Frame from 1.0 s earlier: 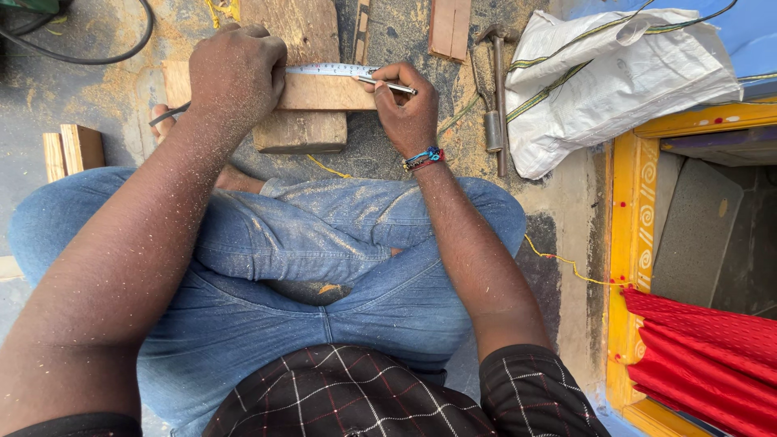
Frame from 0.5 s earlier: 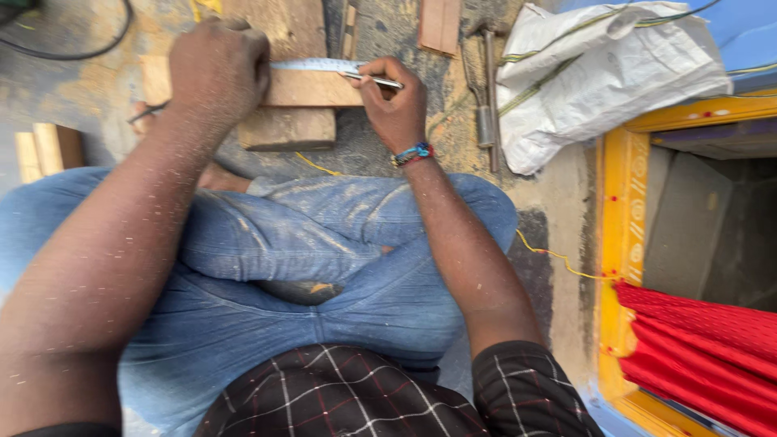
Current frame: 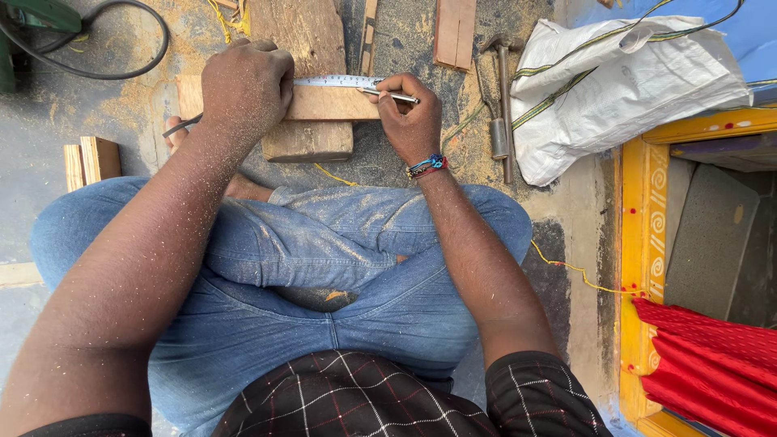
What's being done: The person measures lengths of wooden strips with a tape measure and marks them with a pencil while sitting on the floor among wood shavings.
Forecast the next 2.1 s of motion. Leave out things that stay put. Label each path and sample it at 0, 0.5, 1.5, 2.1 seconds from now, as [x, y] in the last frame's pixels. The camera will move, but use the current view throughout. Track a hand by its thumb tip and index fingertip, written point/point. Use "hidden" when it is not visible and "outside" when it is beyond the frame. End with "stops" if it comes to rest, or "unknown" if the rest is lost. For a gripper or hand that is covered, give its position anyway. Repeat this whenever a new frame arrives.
tape measure with white blade: [311, 81] [311, 81] [311, 82] [288, 34]
black and silver marking pencil: [391, 95] [391, 96] [389, 96] [448, 77]
left hand: [282, 77]/[279, 75] [283, 74]/[279, 73] [282, 75]/[276, 73] [281, 41]/[273, 43]
right hand: [384, 93]/[378, 90] [384, 93]/[378, 90] [383, 95]/[376, 92] [448, 64]/[431, 59]

